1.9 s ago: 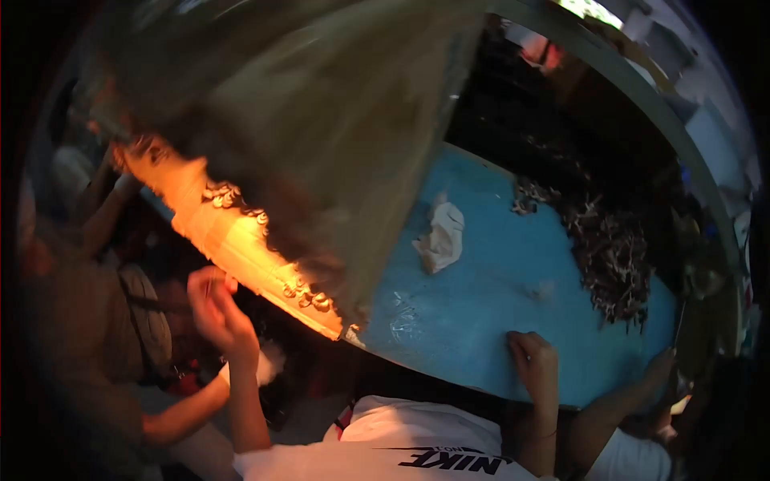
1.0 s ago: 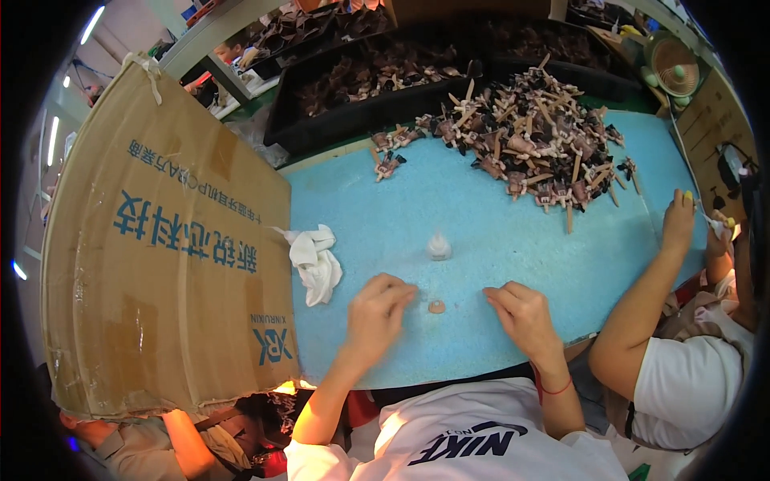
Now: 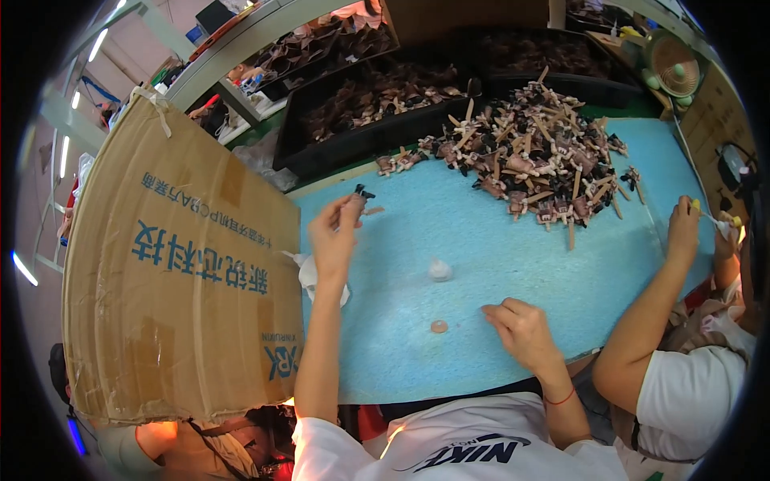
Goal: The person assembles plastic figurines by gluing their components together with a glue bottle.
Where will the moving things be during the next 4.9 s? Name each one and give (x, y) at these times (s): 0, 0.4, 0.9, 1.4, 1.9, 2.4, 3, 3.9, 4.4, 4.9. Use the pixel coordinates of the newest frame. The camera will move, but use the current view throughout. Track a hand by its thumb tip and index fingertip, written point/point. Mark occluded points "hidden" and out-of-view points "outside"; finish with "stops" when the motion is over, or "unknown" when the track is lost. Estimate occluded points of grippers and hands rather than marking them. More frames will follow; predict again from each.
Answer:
brown plastic figurine with tan sword: (356, 203) (399, 320) (416, 344) (387, 357) (375, 359) (396, 342) (424, 346) (423, 347) stops
translucent glue bottle with long nozzle: (440, 271) (440, 271) (440, 271) (440, 271) (462, 274) (523, 310) (507, 375) (483, 378) (480, 380) (490, 376)
left hand: (355, 207)/(357, 200) (375, 315)/(388, 310) (409, 356)/(408, 326) (375, 369)/(392, 347) (367, 367)/(382, 349) (393, 353)/(403, 335) (424, 357)/(414, 334) (426, 360)/(412, 337) stops
right hand: (493, 321)/(489, 314) (471, 332)/(466, 310) (426, 376)/(423, 356) (471, 302)/(470, 278) (456, 285)/(463, 264) (513, 316)/(530, 298) (495, 387)/(524, 353) (470, 407)/(504, 365) (472, 393)/(495, 365) (480, 393)/(512, 361)

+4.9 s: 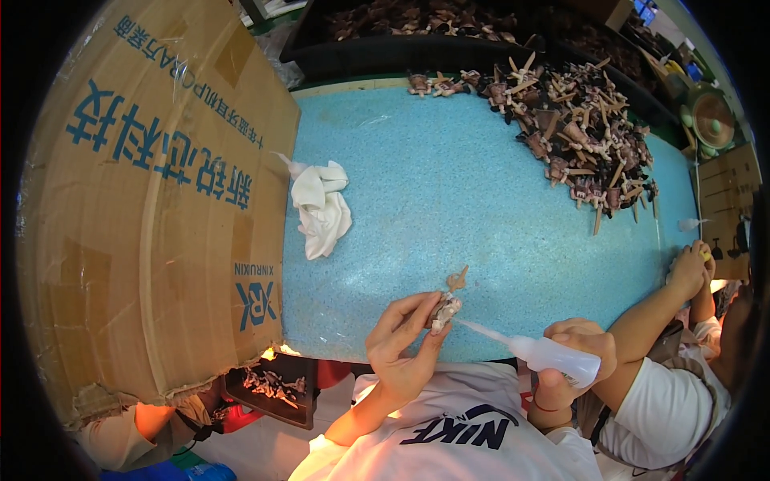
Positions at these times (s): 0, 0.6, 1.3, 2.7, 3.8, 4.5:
translucent glue bottle with long nozzle: (555, 358) (556, 359) (559, 360) (559, 363) (545, 373) (552, 364)
right hand: (528, 375)/(565, 342) (519, 373)/(557, 343) (519, 373)/(557, 347) (522, 376)/(559, 350) (511, 408)/(544, 361) (512, 383)/(547, 355)

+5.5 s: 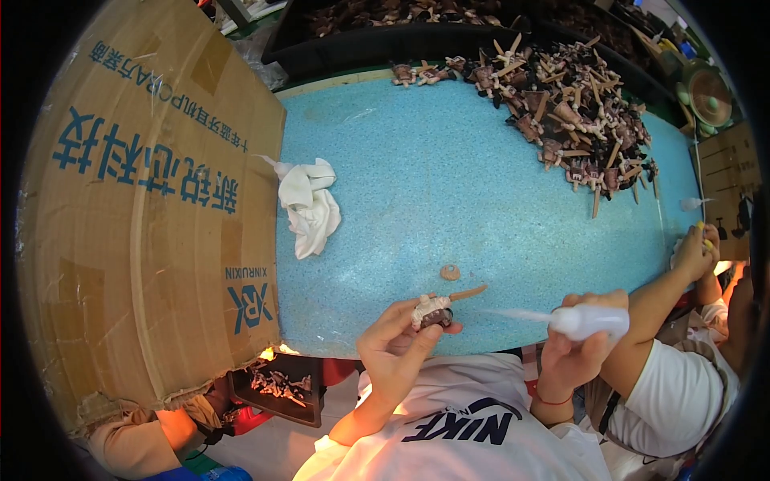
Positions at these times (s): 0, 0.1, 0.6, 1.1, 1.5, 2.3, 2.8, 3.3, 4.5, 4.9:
brown plastic figurine with tan sword: (433, 315) (432, 314) (379, 300) (364, 302) (376, 301) (415, 309) (420, 314) (424, 315) (428, 313) (431, 312)
translucent glue bottle with long nozzle: (586, 321) (593, 294) (532, 244) (474, 214) (467, 218) stops
small round tan figurine piece: (450, 273) (450, 273) (450, 273) (450, 273) (443, 272) (442, 328) (436, 329) (438, 328) stops
left hand: (437, 329)/(433, 301) (434, 329)/(435, 302) (381, 314)/(384, 292) (358, 314)/(362, 291) (381, 315)/(379, 293) (407, 318)/(405, 298) (407, 320)/(405, 301) (410, 320)/(410, 302) (419, 320)/(415, 303) (421, 316)/(422, 295)
right hand: (587, 347)/(588, 308) (609, 318)/(592, 286) (524, 259)/(538, 232) (478, 226)/(489, 195) (455, 284)/(452, 275) (458, 332)/(447, 309) (452, 326)/(448, 308) (453, 326)/(458, 313) stops

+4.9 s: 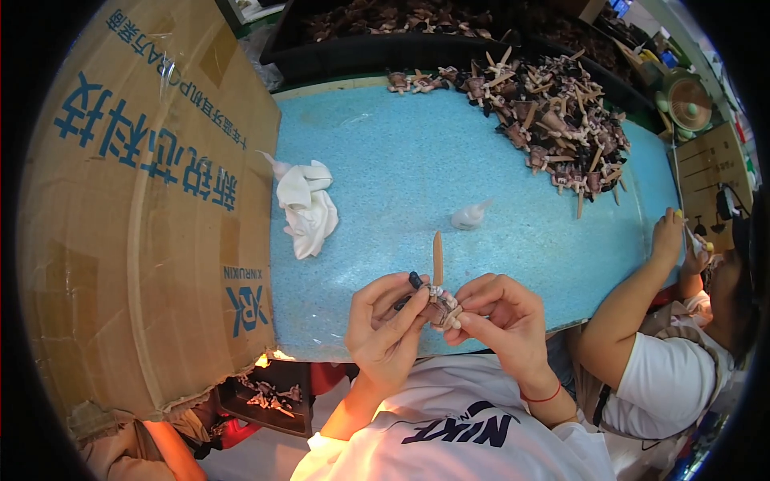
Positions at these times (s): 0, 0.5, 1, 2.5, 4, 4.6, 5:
brown plastic figurine with tan sword: (436, 308) (448, 316) (451, 316) (461, 316) (449, 305) (452, 317) (458, 326)
small round tan figurine piece: (452, 319) (463, 329) (466, 329) (472, 331) (425, 306) (429, 319) (443, 342)
left hand: (423, 314)/(427, 292) (426, 317)/(443, 295) (428, 317)/(443, 292) (451, 339)/(457, 291) (397, 302)/(454, 285) (400, 323)/(438, 307) (450, 348)/(460, 308)
right hand: (462, 319)/(464, 308) (470, 325)/(471, 319) (477, 322)/(475, 320) (478, 326)/(473, 253) (461, 329)/(475, 292) (463, 341)/(475, 307) (479, 344)/(487, 303)

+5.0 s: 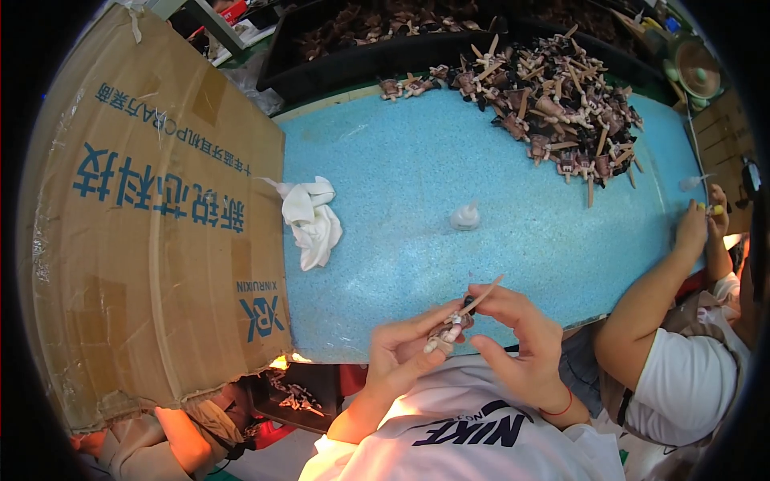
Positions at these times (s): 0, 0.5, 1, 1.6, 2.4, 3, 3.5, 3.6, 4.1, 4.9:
brown plastic figurine with tan sword: (451, 328) (451, 330) (454, 331) (460, 322) (474, 312) (478, 310) (475, 304) (476, 303) (473, 305) (469, 309)
small round tan figurine piece: (439, 344) (451, 351) (460, 349) (471, 336) (485, 322) (494, 313) (489, 304) (488, 307) (473, 317) (443, 309)
left hand: (442, 351)/(456, 309) (455, 351)/(446, 306) (459, 353)/(449, 307) (463, 349)/(456, 303) (462, 339)/(472, 294) (484, 343)/(460, 294) (481, 333)/(459, 287) (481, 330)/(460, 286) (467, 328)/(471, 276) (412, 310)/(461, 301)
right hand: (475, 346)/(478, 305) (465, 349)/(476, 267) (467, 347)/(488, 250) (474, 325)/(492, 236) (488, 318)/(502, 231) (490, 302)/(471, 240) (490, 294)/(466, 250) (490, 295)/(475, 248) (482, 324)/(501, 245) (481, 332)/(492, 275)

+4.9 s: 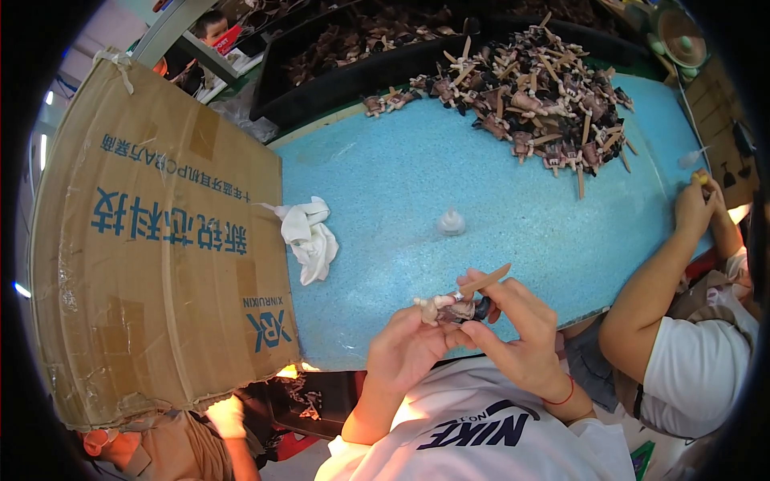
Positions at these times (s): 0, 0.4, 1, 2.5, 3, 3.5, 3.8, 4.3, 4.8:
brown plastic figurine with tan sword: (454, 310) (462, 314) (468, 321) (439, 315) (442, 312) (443, 302) (443, 300) (450, 299) (456, 306)
small round tan figurine piece: (428, 311) (466, 329) (478, 337) (414, 317) (418, 308) (423, 299) (425, 295) (436, 291) (444, 294)
left hand: (400, 314)/(445, 303) (460, 340)/(457, 291) (460, 347)/(460, 301) (393, 322)/(432, 302) (403, 311)/(427, 305) (409, 307)/(437, 290) (408, 303)/(444, 293) (411, 302)/(455, 284) (419, 301)/(461, 294)
right hand: (470, 332)/(474, 276) (471, 334)/(463, 255) (479, 336)/(461, 273) (446, 349)/(460, 290) (449, 334)/(464, 292) (457, 308)/(464, 288) (456, 309)/(466, 293) (465, 297)/(473, 297) (461, 317)/(495, 323)

